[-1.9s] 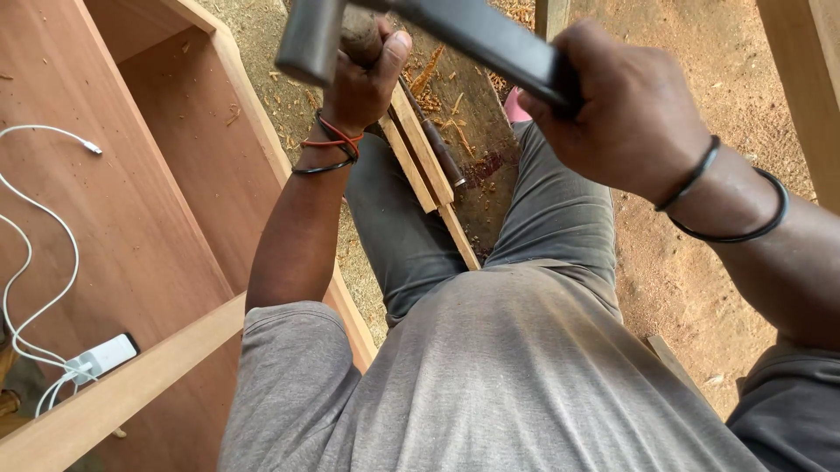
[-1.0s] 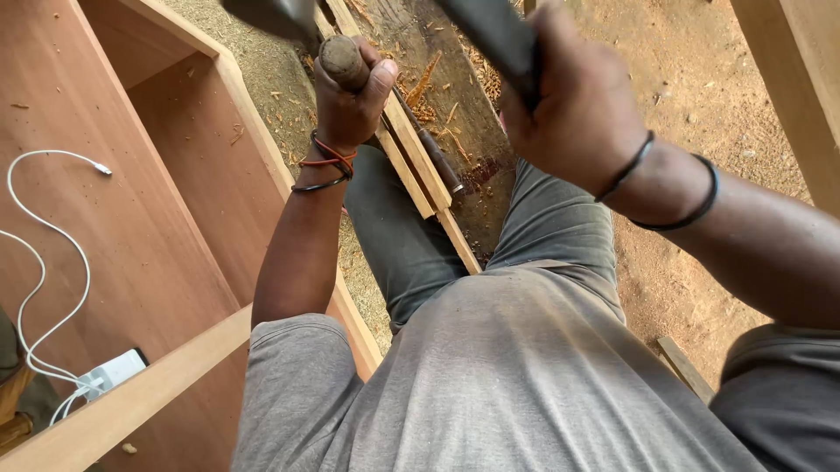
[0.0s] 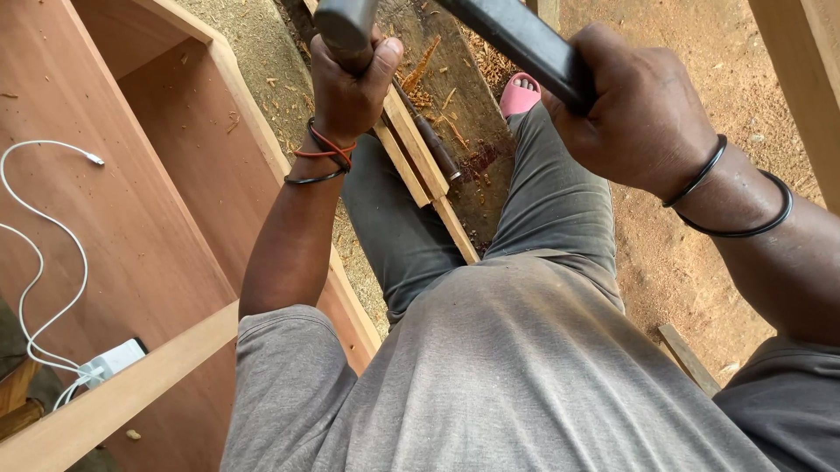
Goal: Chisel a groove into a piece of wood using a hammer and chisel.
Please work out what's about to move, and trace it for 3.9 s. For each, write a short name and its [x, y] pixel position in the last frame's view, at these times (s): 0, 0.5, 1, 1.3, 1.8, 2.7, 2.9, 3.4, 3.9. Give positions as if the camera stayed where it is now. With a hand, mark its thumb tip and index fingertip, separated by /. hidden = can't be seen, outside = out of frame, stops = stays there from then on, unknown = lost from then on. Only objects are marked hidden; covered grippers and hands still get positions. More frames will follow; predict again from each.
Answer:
claw hammer with black handle: [505, 29] [466, 38] [462, 29] [468, 48] [481, 86] [470, 52] [475, 51] [484, 93] [525, 45]
chisel with round wooden handle: [350, 55] [347, 52] [341, 50] [347, 59] [368, 104] [358, 54] [359, 59] [380, 109] [362, 80]
left hand: [395, 44]/[385, 57] [392, 48]/[386, 59] [389, 46]/[378, 59] [389, 54]/[383, 76] [406, 85]/[395, 83] [402, 52]/[395, 60] [403, 56]/[396, 66] [418, 87]/[406, 87] [403, 60]/[390, 65]
right hand: [549, 92]/[577, 79] [542, 83]/[560, 68] [524, 80]/[545, 59] [529, 85]/[548, 68] [546, 100]/[557, 90] [535, 90]/[554, 74] [544, 92]/[555, 78] [552, 120]/[562, 102] [574, 96]/[595, 89]

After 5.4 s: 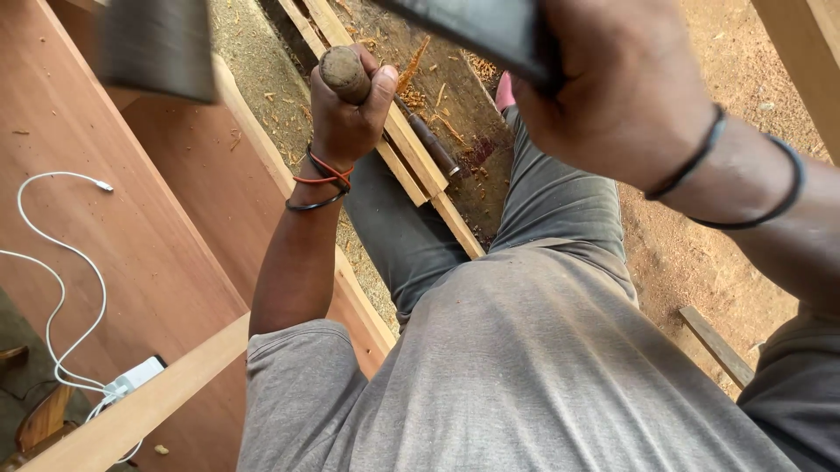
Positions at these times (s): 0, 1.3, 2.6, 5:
claw hammer with black handle: [466, 21] [517, 47] [542, 40] [553, 79]
left hand: [391, 69]/[380, 86] [387, 56]/[381, 72] [397, 86]/[384, 102] unknown
right hand: [529, 70]/[542, 53] [533, 129]/[570, 87] [548, 120]/[588, 73] [563, 121]/[583, 119]

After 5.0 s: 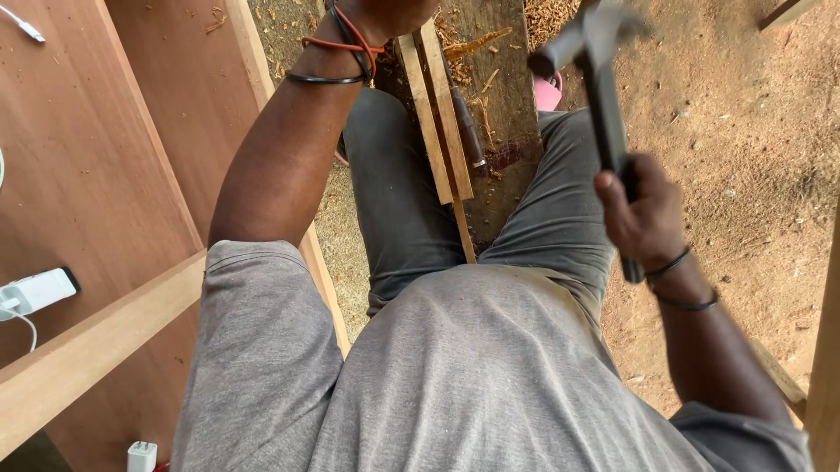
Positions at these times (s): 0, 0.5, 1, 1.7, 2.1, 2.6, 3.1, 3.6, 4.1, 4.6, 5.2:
claw hammer with black handle: [606, 125] [583, 59] [579, 45] [673, 68] [563, 95] [704, 91] [682, 84] [836, 107] [733, 44] [603, 93] [674, 86]
right hand: [599, 174]/[614, 175] [584, 127]/[627, 24] [598, 138]/[620, 35] [626, 139]/[729, 44] [559, 172]/[578, 81] [667, 160]/[744, 76] [657, 153]/[732, 63] [743, 102]/[767, 90] [673, 95]/[719, 15] [602, 176]/[631, 89] [649, 169]/[720, 79]

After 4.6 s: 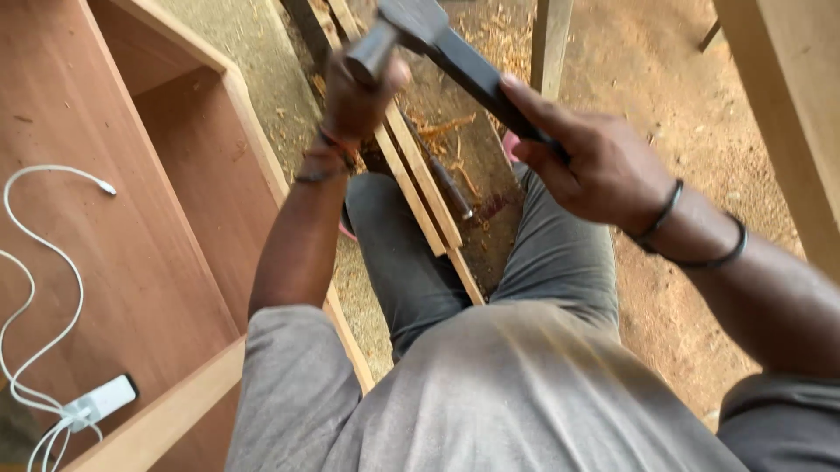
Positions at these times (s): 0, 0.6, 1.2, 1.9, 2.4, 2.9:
claw hammer with black handle: [496, 94] [540, 75] [631, 22] [516, 84] [536, 62] [547, 21]
chisel with round wooden handle: [365, 72] [349, 20] [350, 28] [341, 25] stops
left hand: [401, 68]/[387, 50] [386, 18]/[373, 39] [391, 30]/[377, 45] [379, 27]/[369, 24] [381, 12]/[379, 25] [380, 20]/[367, 30]
right hand: [523, 157]/[511, 85] [554, 142]/[563, 60] [584, 46]/outside [532, 148]/[537, 76] [547, 126]/[562, 53] [528, 13]/[531, 0]

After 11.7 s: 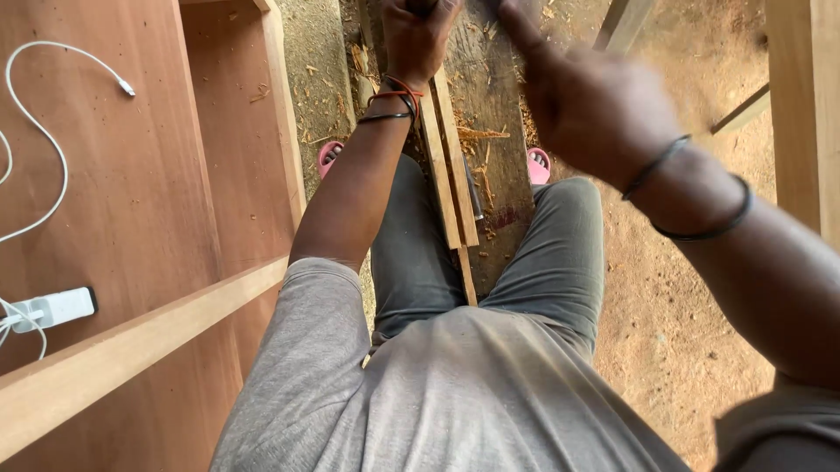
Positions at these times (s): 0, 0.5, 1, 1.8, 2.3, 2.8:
claw hammer with black handle: [505, 16] [588, 65] [602, 68] [505, 56] [500, 45] [509, 45]
right hand: [545, 63]/[539, 17] [579, 125]/[610, 44] [588, 122]/[625, 42] [524, 120]/[527, 36] [526, 108]/[518, 21] [544, 98]/[538, 27]

